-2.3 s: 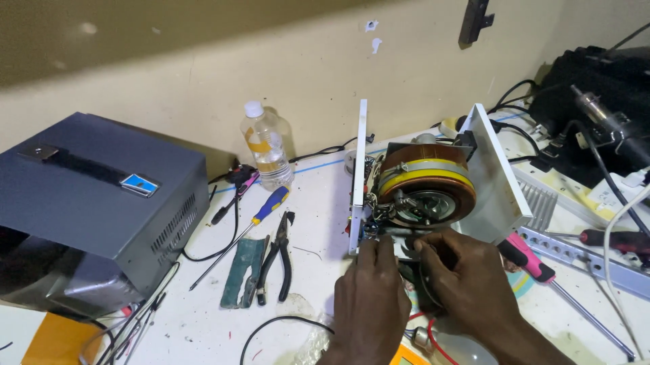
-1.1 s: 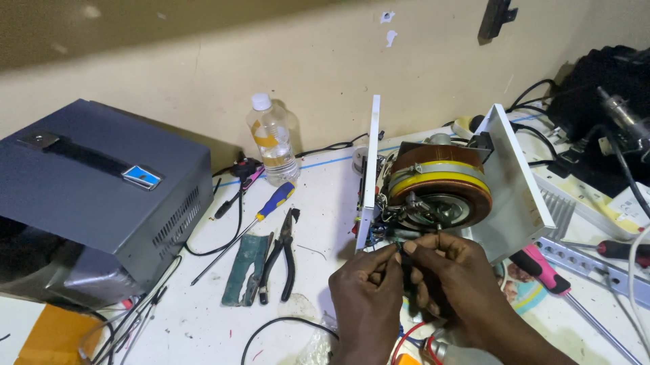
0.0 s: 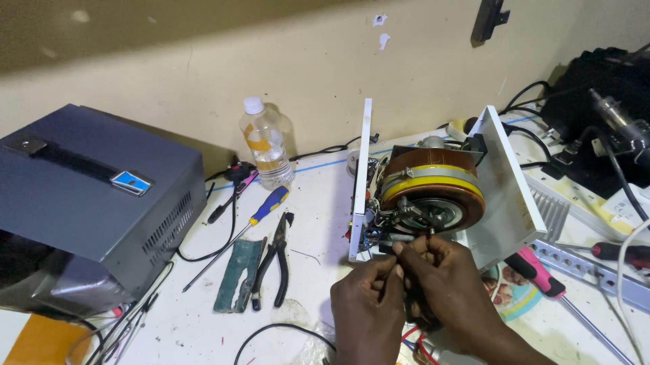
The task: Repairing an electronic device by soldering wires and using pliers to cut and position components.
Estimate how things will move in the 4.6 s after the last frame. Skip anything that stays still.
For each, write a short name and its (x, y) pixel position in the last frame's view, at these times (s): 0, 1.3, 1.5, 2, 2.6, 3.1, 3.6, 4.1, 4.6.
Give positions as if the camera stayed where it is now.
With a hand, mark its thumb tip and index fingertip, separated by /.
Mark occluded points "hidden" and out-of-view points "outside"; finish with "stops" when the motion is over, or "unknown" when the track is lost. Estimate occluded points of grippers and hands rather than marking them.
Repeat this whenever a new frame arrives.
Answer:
light bulb: (458, 361) (458, 361) (458, 361) (458, 361) (458, 361) (458, 361) (412, 304) (492, 279) (568, 256)
knotted blue wire: (406, 342) (394, 330) (396, 335) (395, 336) (391, 329) (370, 296) (369, 287) (442, 268) (496, 206)
red multimeter test lead: (411, 333) (411, 333) (411, 333) (407, 355) (408, 344) (418, 304) (404, 324) (419, 308) (430, 296)
left hand: (395, 268)/(400, 263) (383, 259)/(391, 248) (388, 262)/(395, 250) (386, 252)/(389, 255) (389, 343)/(381, 328) (336, 293)/(361, 284) (352, 277)/(360, 278) (428, 293)/(438, 286) (317, 136)/(325, 131)
right hand: (396, 242)/(408, 266) (389, 255)/(395, 264) (392, 257)/(394, 262) (443, 331)/(445, 341) (470, 362)/(449, 332) (476, 335)/(483, 343) (432, 329)/(425, 316) (428, 312)/(430, 294) (520, 251)/(572, 235)

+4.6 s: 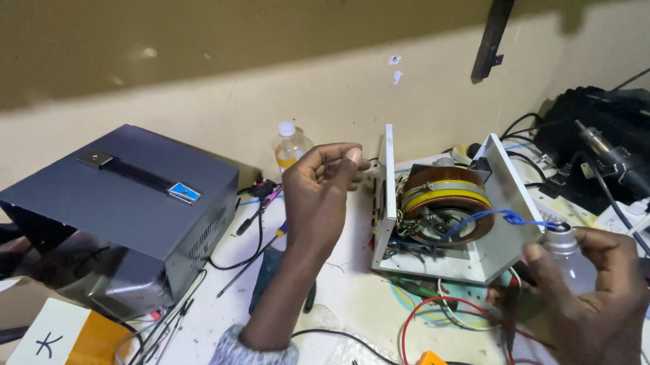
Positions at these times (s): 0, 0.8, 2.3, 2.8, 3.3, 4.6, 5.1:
open white voltage stabilizer with copper coil: (445, 205) (451, 224) (479, 268) (445, 239) (392, 228) (386, 221) (404, 215)
light bulb: (569, 266) (580, 299) (640, 360) (584, 291) (514, 277) (495, 290) (394, 315)
knotted blue wire: (506, 217) (518, 274) (590, 349) (530, 283) (460, 282) (437, 286) (337, 328)
left hand: (357, 154)/(361, 150) (371, 141)/(389, 165) (366, 184)/(406, 199) (345, 191)/(383, 209) (326, 186)/(352, 192) (304, 171)/(310, 197) (417, 195)/(412, 176)
right hand: (530, 255)/(573, 241) (546, 299)/(545, 244) (544, 319)/(562, 338) (546, 279)/(542, 262) (464, 258)/(477, 239) (450, 308)/(470, 267) (391, 340)/(384, 293)

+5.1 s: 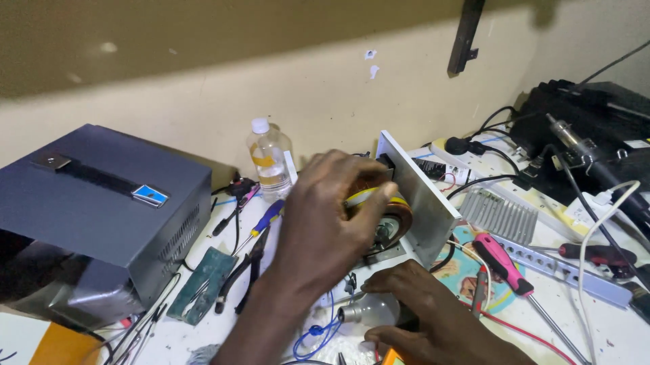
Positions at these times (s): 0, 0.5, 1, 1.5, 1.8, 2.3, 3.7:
open white voltage stabilizer with copper coil: (378, 211) (359, 214) (344, 209) (362, 207) (397, 214) (397, 214) (367, 221)
black power cord with plug: (462, 189) (476, 180) (457, 202) (465, 196) (459, 187) (459, 187) (454, 183)
left hand: (390, 190)/(385, 171) (447, 234)/(448, 228) (388, 215)/(436, 200) (440, 231)/(454, 229) (398, 178)/(441, 148) (340, 135)/(358, 106) (309, 176)/(310, 145)
right hand: (369, 335)/(362, 288) (431, 275)/(424, 262) (455, 262)/(454, 262) (470, 260)/(465, 263) (495, 208)/(489, 187) (500, 182)/(480, 177) (469, 155)/(464, 144)

